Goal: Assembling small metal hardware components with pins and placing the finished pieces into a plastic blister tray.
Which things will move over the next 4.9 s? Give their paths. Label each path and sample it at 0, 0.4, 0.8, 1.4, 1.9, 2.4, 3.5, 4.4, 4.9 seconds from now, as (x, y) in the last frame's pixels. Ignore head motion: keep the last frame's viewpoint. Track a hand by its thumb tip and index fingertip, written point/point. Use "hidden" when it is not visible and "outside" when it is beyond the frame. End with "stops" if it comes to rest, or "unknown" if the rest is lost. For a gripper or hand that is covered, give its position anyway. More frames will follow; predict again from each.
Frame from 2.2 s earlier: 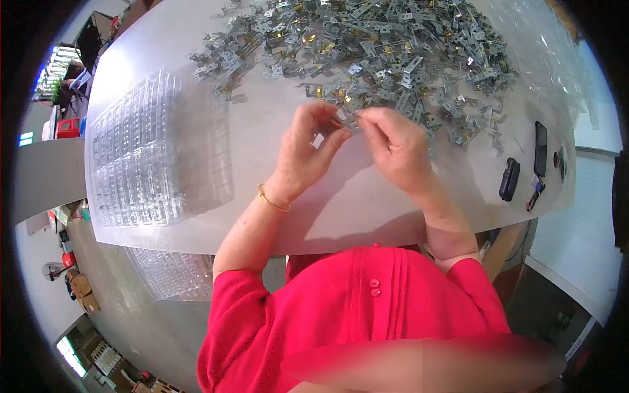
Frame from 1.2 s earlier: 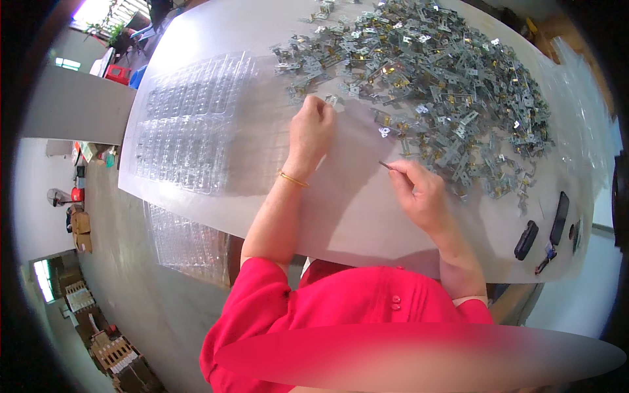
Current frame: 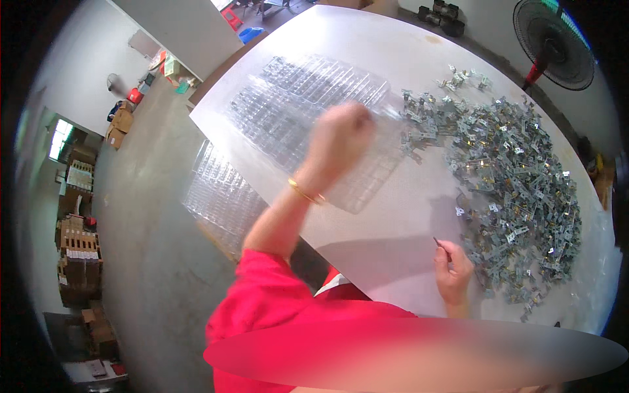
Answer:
thin metal pin tool: (437, 243) (432, 242) (432, 239) (428, 240) (428, 240) (426, 240) (469, 232) (464, 230) (481, 238)
small metal hinge bracket: (386, 116) (243, 89) (243, 95) hidden hidden hidden hidden hidden hidden
small metal hinge bracket: hidden hidden hidden hidden hidden (405, 116) (460, 219) (457, 233) (453, 226)
left hand: (371, 123)/(366, 118) (241, 91)/(237, 90) (241, 98)/(238, 97) (241, 93)/(236, 93) (408, 161)/(407, 157) (417, 137)/(412, 128) (456, 224)/(452, 228) (449, 231)/(445, 226) (450, 228)/(446, 228)
right hand: (440, 249)/(441, 243) (434, 248)/(436, 242) (435, 246)/(437, 241) (434, 246)/(436, 242) (433, 248)/(436, 243) (429, 248)/(433, 244) (467, 242)/(468, 237) (460, 241)/(467, 233) (475, 242)/(478, 240)

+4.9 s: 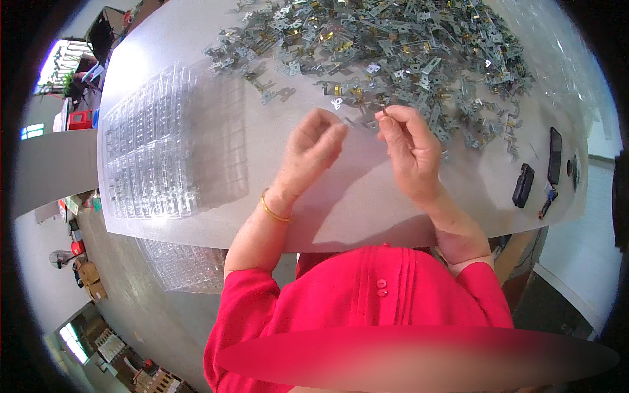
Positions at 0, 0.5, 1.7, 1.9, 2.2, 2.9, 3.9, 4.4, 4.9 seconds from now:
thin metal pin tool: (383, 112) (361, 121) (373, 126) (355, 145) (380, 117) (365, 121) (359, 126) (367, 111) (363, 120)
small metal hinge bracket: (346, 123) (342, 116) (360, 133) (350, 134) (343, 128) (327, 123) (353, 127) (337, 118) (338, 118)
left hand: (342, 128)/(340, 130) (332, 118)/(334, 124) (357, 145)/(351, 149) (344, 134)/(342, 142) (313, 110)/(341, 106) (316, 111)/(338, 119) (348, 136)/(347, 131) (330, 115)/(337, 135) (333, 118)/(338, 136)
right hand: (380, 122)/(382, 117) (366, 131)/(368, 129) (377, 136)/(381, 129) (360, 150)/(361, 143) (379, 128)/(378, 120) (366, 133)/(365, 131) (365, 133)/(368, 123) (372, 126)/(371, 122) (367, 130)/(368, 128)

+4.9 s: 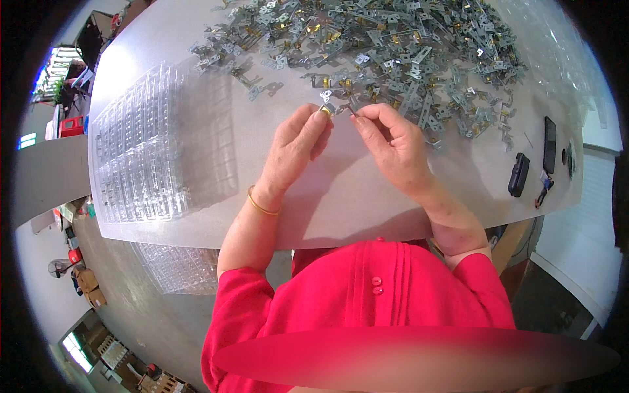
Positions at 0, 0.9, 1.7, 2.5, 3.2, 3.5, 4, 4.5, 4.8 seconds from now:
thin metal pin tool: (353, 112) (371, 103) (363, 111) (348, 121) (348, 116) (332, 129) (336, 137) (335, 140) (333, 142)
small metal hinge bracket: (327, 111) (362, 134) (341, 110) (336, 124) (312, 96) (295, 112) (288, 117) (112, 137) (100, 141)
left hand: (322, 111)/(328, 129) (353, 146)/(345, 141) (339, 128)/(340, 115) (349, 136)/(339, 115) (309, 112)/(306, 101) (287, 130)/(284, 125) (284, 133)/(276, 134) (110, 147)/(113, 146) (99, 149)/(101, 153)
right hand: (358, 122)/(359, 120) (378, 111)/(373, 103) (369, 116)/(369, 109) (359, 127)/(359, 121) (360, 127)/(360, 119) (345, 138)/(346, 131) (346, 142)/(343, 137) (342, 145)/(340, 140) (343, 146)/(338, 141)

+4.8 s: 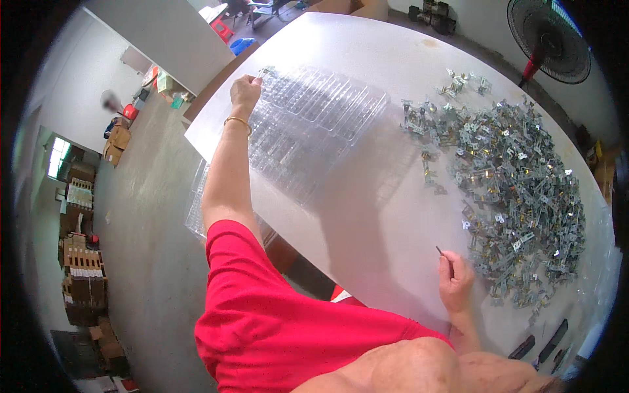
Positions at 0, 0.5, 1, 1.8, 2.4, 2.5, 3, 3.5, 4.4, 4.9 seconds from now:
thin metal pin tool: (440, 252) (438, 252) (432, 251) (433, 254) (485, 242) (489, 243) (478, 251) (476, 245) (470, 248) (469, 252)
small metal hinge bracket: (429, 169) (429, 169) (429, 169) (423, 163) (464, 230) (467, 231) (461, 246) (465, 255) (462, 240) (463, 252)
left hand: (260, 78)/(256, 83) (270, 78)/(264, 80) (277, 67)/(272, 67) (421, 186)/(422, 177) (451, 199)/(458, 210) (453, 202)/(460, 212) (450, 219)/(457, 229) (450, 255)/(459, 244) (459, 239)/(454, 238) (456, 254)/(454, 247)
right hand: (443, 259)/(445, 254) (442, 258)/(443, 253) (436, 259)/(438, 253) (437, 262)/(441, 260) (485, 250)/(482, 243) (489, 251)/(487, 245) (478, 257)/(483, 252) (476, 254)/(479, 247) (471, 257)/(476, 252) (472, 258)/(476, 253)

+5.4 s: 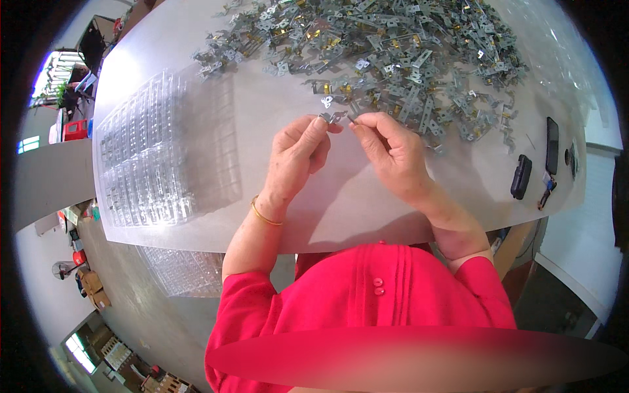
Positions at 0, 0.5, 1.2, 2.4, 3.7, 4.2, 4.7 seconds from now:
thin metal pin tool: (352, 120) (348, 119) (349, 140) (343, 132) (354, 132) (347, 124) (344, 128)
small metal hinge bracket: (331, 118) (346, 131) (341, 135) (331, 137) (345, 147) (324, 128) (338, 138)
left hand: (319, 115)/(337, 132) (338, 136)/(336, 133) (338, 133)/(340, 151) (331, 131)/(344, 129) (344, 153)/(347, 143) (323, 130)/(331, 131) (334, 143)/(339, 135)
right hand: (357, 131)/(359, 125) (361, 130)/(355, 123) (357, 149)/(359, 139) (351, 142)/(349, 136) (358, 139)/(357, 131) stops

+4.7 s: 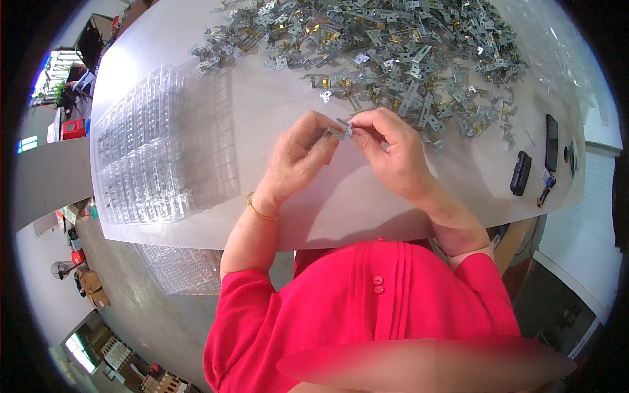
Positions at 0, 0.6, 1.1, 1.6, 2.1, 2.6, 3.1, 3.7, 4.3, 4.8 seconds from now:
thin metal pin tool: (343, 123) (344, 129) (343, 123) (373, 104) (348, 131) (344, 132) (303, 169) (300, 152) (298, 152) (294, 156)
small metal hinge bracket: (337, 133) (342, 150) (337, 139) (354, 116) (338, 128) (325, 132) (274, 95) (267, 108) (111, 179) (120, 186)
left hand: (334, 137)/(339, 130) (344, 154)/(342, 144) (337, 138)/(332, 132) (344, 146)/(355, 126) (345, 146)/(335, 109) (346, 144)/(337, 111) (270, 114)/(267, 112) (257, 128)/(255, 127) (110, 183)/(110, 186) (124, 189)/(122, 192)
right hand: (356, 131)/(356, 124) (352, 140)/(348, 135) (350, 135)/(349, 125) (375, 112)/(377, 107) (361, 131)/(362, 126) (356, 141)/(356, 136) (317, 171)/(318, 167) (311, 157)/(308, 154) (307, 156)/(305, 150) (303, 159)/(301, 153)

